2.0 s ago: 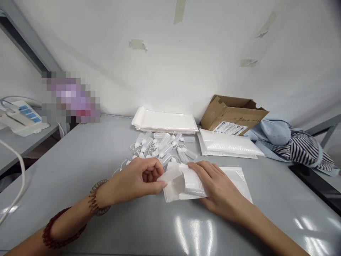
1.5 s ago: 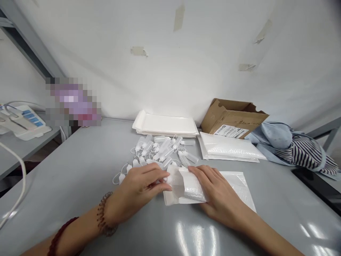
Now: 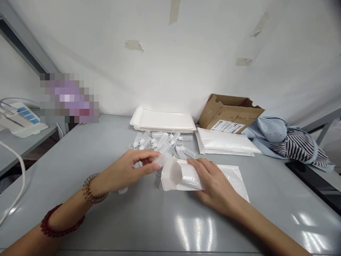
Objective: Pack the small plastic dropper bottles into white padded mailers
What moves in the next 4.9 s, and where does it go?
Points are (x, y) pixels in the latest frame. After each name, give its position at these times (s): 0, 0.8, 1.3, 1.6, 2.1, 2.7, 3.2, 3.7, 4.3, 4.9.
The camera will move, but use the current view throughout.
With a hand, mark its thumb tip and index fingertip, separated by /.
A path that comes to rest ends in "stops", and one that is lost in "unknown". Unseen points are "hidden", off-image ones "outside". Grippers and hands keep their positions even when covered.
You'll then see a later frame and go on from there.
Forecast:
small plastic dropper bottle: hidden (141, 160) (141, 160) (141, 160) (141, 160) (141, 160) (141, 160) (145, 161) (149, 162) (148, 159)
left hand: (160, 164)/(163, 163) (165, 188)/(178, 192) (167, 187)/(176, 192) (166, 189)/(177, 194) (167, 192)/(174, 200) (168, 203)/(164, 214) (135, 157)/(144, 159) (144, 157)/(150, 159) (145, 165)/(150, 160) (150, 164)/(150, 159)
right hand: (199, 182)/(186, 162) (197, 190)/(181, 170) (196, 191)/(180, 170) (196, 192)/(180, 170) (196, 192)/(180, 171) (193, 195)/(177, 173) (197, 188)/(182, 168) stops

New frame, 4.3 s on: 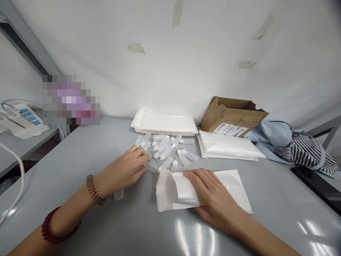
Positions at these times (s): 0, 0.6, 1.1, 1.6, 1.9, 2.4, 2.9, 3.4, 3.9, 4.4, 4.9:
white padded mailer: (203, 190) (203, 189) (204, 189) (205, 189) (204, 189) (206, 195) (204, 197) (202, 201) (203, 199) (205, 182) (199, 184)
small plastic dropper bottle: (150, 166) (149, 163) (170, 188) (172, 193) hidden hidden hidden hidden hidden hidden hidden
left hand: (146, 167)/(151, 163) (151, 168)/(151, 163) (165, 189)/(173, 185) (166, 199)/(174, 193) (168, 188)/(173, 192) (171, 198)/(170, 211) (168, 206)/(172, 224) (160, 226)/(174, 231) (166, 215)/(177, 226) (167, 178)/(173, 169) (163, 170)/(162, 177)
right hand: (199, 194)/(183, 173) (199, 196)/(182, 173) (198, 195)/(182, 173) (197, 195)/(182, 173) (197, 197)/(182, 174) (195, 204)/(178, 180) (194, 205)/(178, 181) (182, 217)/(175, 189) (182, 213)/(175, 187) (194, 188)/(188, 168) (189, 195)/(177, 178)

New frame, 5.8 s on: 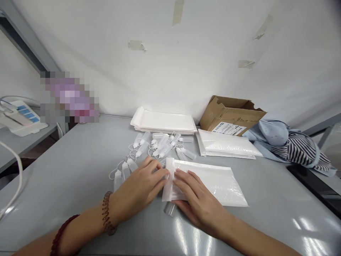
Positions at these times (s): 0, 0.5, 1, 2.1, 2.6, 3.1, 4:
white padded mailer: (204, 183) (207, 176) (206, 185) (207, 182) (220, 195) (261, 177) (235, 141)
left hand: (165, 179)/(169, 180) (166, 179)/(173, 175) (168, 175)/(172, 169) (165, 212)/(180, 198) (168, 187)/(178, 183) (197, 159)/(196, 168) (200, 132)/(197, 130)
right hand: (177, 200)/(172, 183) (188, 194)/(175, 183) (203, 219)/(183, 202) (201, 216)/(187, 208) (197, 228)/(189, 220) (225, 195)/(219, 186) (218, 151)/(225, 139)

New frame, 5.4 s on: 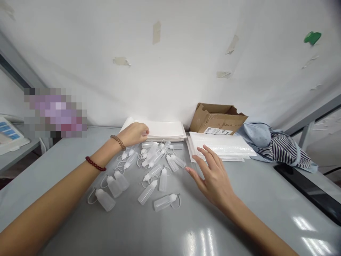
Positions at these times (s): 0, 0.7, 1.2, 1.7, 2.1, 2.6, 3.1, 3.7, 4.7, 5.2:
white padded mailer: (156, 129) (169, 165) (180, 191) (173, 194) (188, 202) (196, 203) (195, 202) (195, 203) (194, 213) (194, 204)
small plastic dropper bottle: (122, 181) (122, 181) (122, 181) (122, 181) (122, 181) (122, 181) (128, 175) (160, 198) hidden hidden
left hand: (146, 135)/(148, 136) (163, 184)/(164, 192) (159, 197)/(162, 196) (148, 178)/(145, 178) (163, 207)/(160, 206) (139, 174)/(131, 184) (122, 177)/(129, 175) (154, 203)/(160, 195) (167, 223)/(171, 238) (139, 170)/(141, 169)
right hand: (188, 168)/(192, 158) (238, 212)/(225, 176) (175, 227)/(173, 176) (173, 218)/(171, 174) (179, 218)/(170, 181) (184, 204)/(173, 179) (183, 203)/(172, 180) (179, 210)/(171, 177) (174, 231)/(161, 190) (182, 207)/(173, 174)

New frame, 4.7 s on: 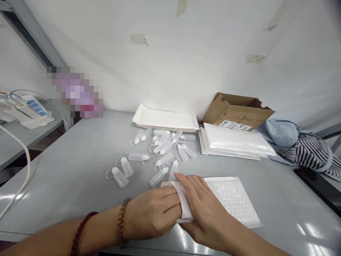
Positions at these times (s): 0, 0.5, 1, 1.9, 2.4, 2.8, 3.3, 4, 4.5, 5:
white padded mailer: (211, 201) (214, 195) (213, 191) (215, 193) (214, 196) (213, 197) (212, 195) (210, 197) (214, 199) (215, 200)
small plastic dropper bottle: (138, 157) (140, 155) (142, 152) (181, 190) hidden hidden hidden hidden hidden hidden
left hand: (179, 206)/(181, 220) (152, 155)/(154, 154) (150, 152)/(153, 146) (177, 195)/(188, 196) (173, 192)/(187, 190) (177, 197)/(185, 201) (179, 202)/(185, 211) (178, 206)/(187, 212) (178, 191)/(184, 199) (182, 202)/(185, 221)
right hand: (183, 214)/(173, 176) (192, 194)/(186, 162) (191, 192)/(187, 162) (190, 196)/(184, 165) (190, 199)/(184, 167) (191, 201)/(182, 168) (188, 206)/(179, 171) (187, 211)/(178, 175) (189, 210)/(178, 171) (193, 209)/(180, 170)

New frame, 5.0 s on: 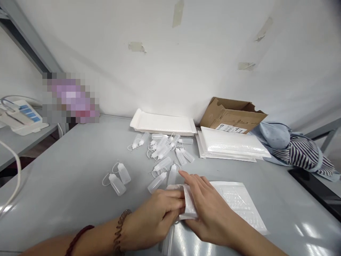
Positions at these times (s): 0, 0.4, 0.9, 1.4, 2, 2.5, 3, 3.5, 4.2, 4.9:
white padded mailer: (215, 204) (216, 198) (214, 198) (214, 198) (214, 201) (216, 192) (255, 210) (212, 192) (216, 193) (220, 191)
small plastic dropper bottle: (124, 174) (124, 174) (126, 171) (159, 184) (181, 202) (168, 174) (164, 168) (180, 192) (185, 195) hidden
small plastic dropper bottle: (168, 240) (168, 240) (168, 240) (168, 240) (168, 240) (168, 240) (168, 240) (168, 240) (168, 240) (163, 188)
left hand: (182, 207)/(185, 228) (172, 194)/(184, 197) (123, 169)/(130, 167) (158, 189)/(161, 183) (178, 206)/(185, 199) (159, 177)/(162, 173) (152, 168)/(156, 164) (170, 195)/(175, 190) (178, 200)/(183, 199) (157, 198)/(157, 206)
right hand: (192, 215)/(179, 174) (193, 203)/(186, 167) (195, 198)/(189, 165) (192, 199)/(187, 165) (189, 205)/(182, 170) (204, 196)/(208, 159) (256, 214)/(274, 161) (194, 198)/(188, 167) (188, 204)/(177, 177) (199, 196)/(186, 163)

